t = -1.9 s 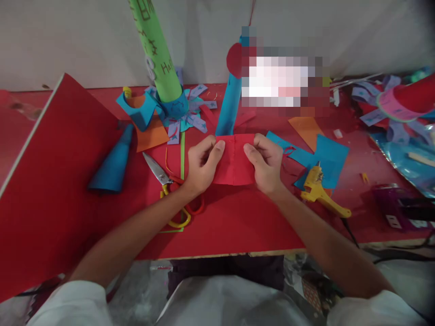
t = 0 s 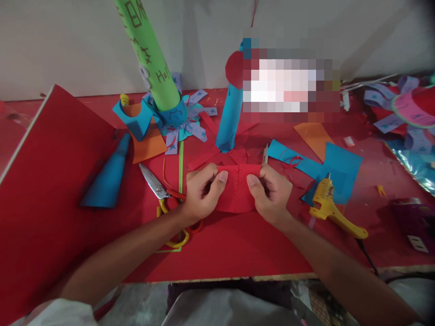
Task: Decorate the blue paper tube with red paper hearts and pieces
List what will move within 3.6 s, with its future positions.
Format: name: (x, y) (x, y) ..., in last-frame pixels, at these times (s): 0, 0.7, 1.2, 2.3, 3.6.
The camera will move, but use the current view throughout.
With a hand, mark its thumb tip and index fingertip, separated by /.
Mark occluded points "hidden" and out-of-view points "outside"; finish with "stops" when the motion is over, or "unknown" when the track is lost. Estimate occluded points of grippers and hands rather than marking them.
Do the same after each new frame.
red paper band: (237, 188) (241, 202) (238, 193) (239, 188) (260, 169)
left hand: (227, 172)/(211, 191) (229, 195)/(226, 204) (226, 180)/(216, 197) (227, 173)/(214, 191) (257, 193)/(243, 200)
right hand: (246, 176)/(257, 193) (253, 196)/(255, 207) (251, 181)/(264, 200) (250, 176)/(260, 194) (262, 152)/(256, 162)

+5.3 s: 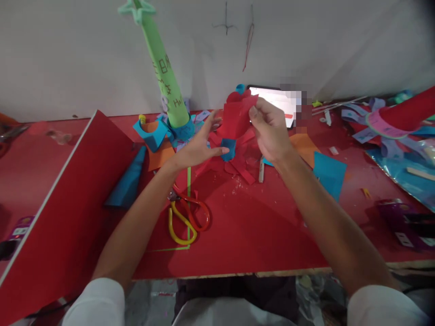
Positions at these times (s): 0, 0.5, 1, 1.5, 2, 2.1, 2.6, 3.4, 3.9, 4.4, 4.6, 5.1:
red paper band: hidden (230, 134) (229, 141) (228, 144) (228, 145) (228, 147) (228, 145) (229, 148) (230, 151) stops
blue paper tube with red heart: (230, 145) (230, 145) (230, 145) (230, 145) (230, 145) (230, 145) (229, 113) (229, 118) (230, 120) (233, 121) stops
white marker pen: (262, 170) (262, 170) (262, 170) (262, 170) (262, 170) (262, 170) (262, 170) (272, 148) (278, 140) (279, 151) (274, 158) (280, 141)
left hand: (229, 152)/(223, 109) (233, 138)/(232, 127) (235, 148)/(235, 134) (234, 153)/(231, 139) (234, 159)/(232, 138) (233, 158)/(232, 133) (232, 149)/(226, 136) (236, 151)/(232, 138) (238, 154)/(233, 143) stops

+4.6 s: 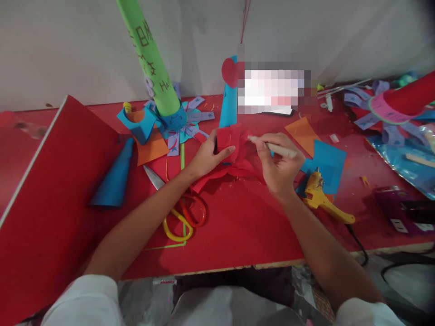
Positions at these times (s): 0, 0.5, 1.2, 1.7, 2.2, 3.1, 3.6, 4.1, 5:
white marker pen: (275, 148) (285, 128) (264, 152) (247, 158) stops
right hand: (260, 142)/(254, 144) (271, 137)/(269, 122) (255, 154)/(245, 142) (240, 160)/(231, 145) (237, 159)/(227, 142) (237, 158)/(228, 143) (236, 161)/(227, 146) (240, 157)/(230, 143) (241, 156)/(231, 145)

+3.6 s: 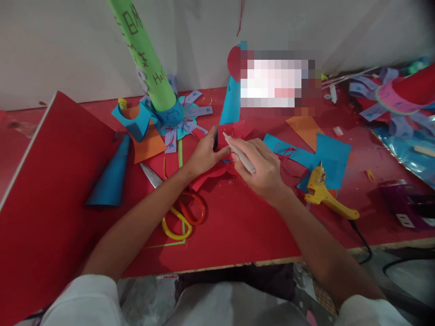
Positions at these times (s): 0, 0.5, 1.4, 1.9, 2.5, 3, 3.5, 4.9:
white marker pen: (241, 155) (244, 152) (244, 152) (245, 154) (253, 146) (255, 145) (253, 147) (239, 160)
left hand: (235, 147)/(229, 133) (235, 147)/(229, 134) (236, 146)/(229, 132) (236, 146)/(228, 134) (234, 144)/(230, 130) (234, 144)/(229, 130) (233, 143)/(228, 131) (235, 156)/(232, 121)
right hand: (235, 156)/(224, 141) (239, 153)/(228, 137) (240, 152)/(229, 140) (239, 153)/(228, 144) (248, 145)/(239, 138) (251, 144)/(242, 135) (248, 146)/(239, 139) (233, 159)/(225, 157)

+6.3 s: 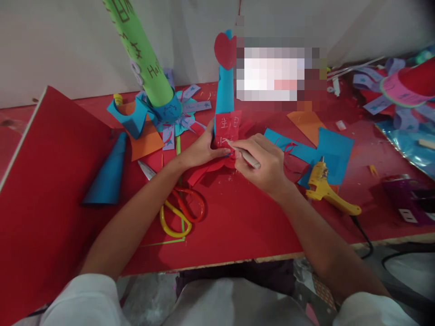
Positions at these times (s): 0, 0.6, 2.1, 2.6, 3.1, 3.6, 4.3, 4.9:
red paper band: (227, 130) (226, 130) (227, 131) (227, 131) (227, 131) (226, 131) (227, 134) (218, 133)
blue paper tube with red heart: (226, 88) (225, 88) (224, 88) (224, 88) (225, 88) (227, 90) (228, 87) (215, 93)
white marker pen: (244, 155) (247, 157) (254, 149) (256, 148) (260, 146) (254, 129) (348, 106) (273, 126)
left hand: (234, 152)/(231, 117) (234, 152)/(230, 117) (234, 152)/(229, 118) (236, 153)/(229, 118) (235, 153)/(230, 119) (235, 153)/(234, 122) (230, 150)/(228, 114) (232, 125)/(223, 96)
right hand: (237, 152)/(228, 150) (242, 152)/(233, 155) (247, 145)/(242, 151) (250, 143)/(243, 150) (255, 140)/(246, 145) (231, 143)/(234, 140) (311, 111)/(315, 108) (245, 141)/(254, 143)

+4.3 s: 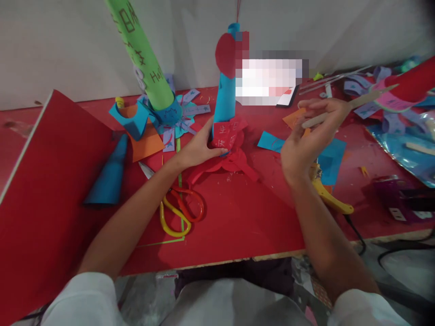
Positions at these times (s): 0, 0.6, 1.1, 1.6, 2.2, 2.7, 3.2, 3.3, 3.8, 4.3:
red paper band: (226, 136) (216, 135) (209, 136) (209, 135) (210, 137) (208, 136) (209, 138) (210, 135) (210, 132) hidden
blue paper tube with red heart: (226, 92) (214, 97) (216, 100) (213, 99) (216, 102) (210, 104) (211, 105) (211, 100) (214, 99) hidden
white marker pen: (336, 110) (269, 129) (220, 156) (214, 155) (257, 147) (257, 152) (262, 139) (262, 134) (237, 143) (254, 147)
left hand: (228, 151)/(227, 117) (230, 128)/(222, 100) (225, 132)/(217, 94) (222, 132)/(218, 96) (224, 139)/(220, 99) (218, 148)/(214, 127) (220, 149)/(215, 132) (220, 147)/(214, 132) (216, 146)/(213, 122) unknown
right hand: (304, 115)/(307, 113) (242, 142)/(251, 145) (224, 164)/(214, 167) (220, 162)/(212, 166) (241, 174)/(234, 157) (255, 138)/(241, 151) (257, 136)/(246, 135) (240, 141)/(243, 141) (220, 159)/(225, 152) (240, 153)/(233, 147)

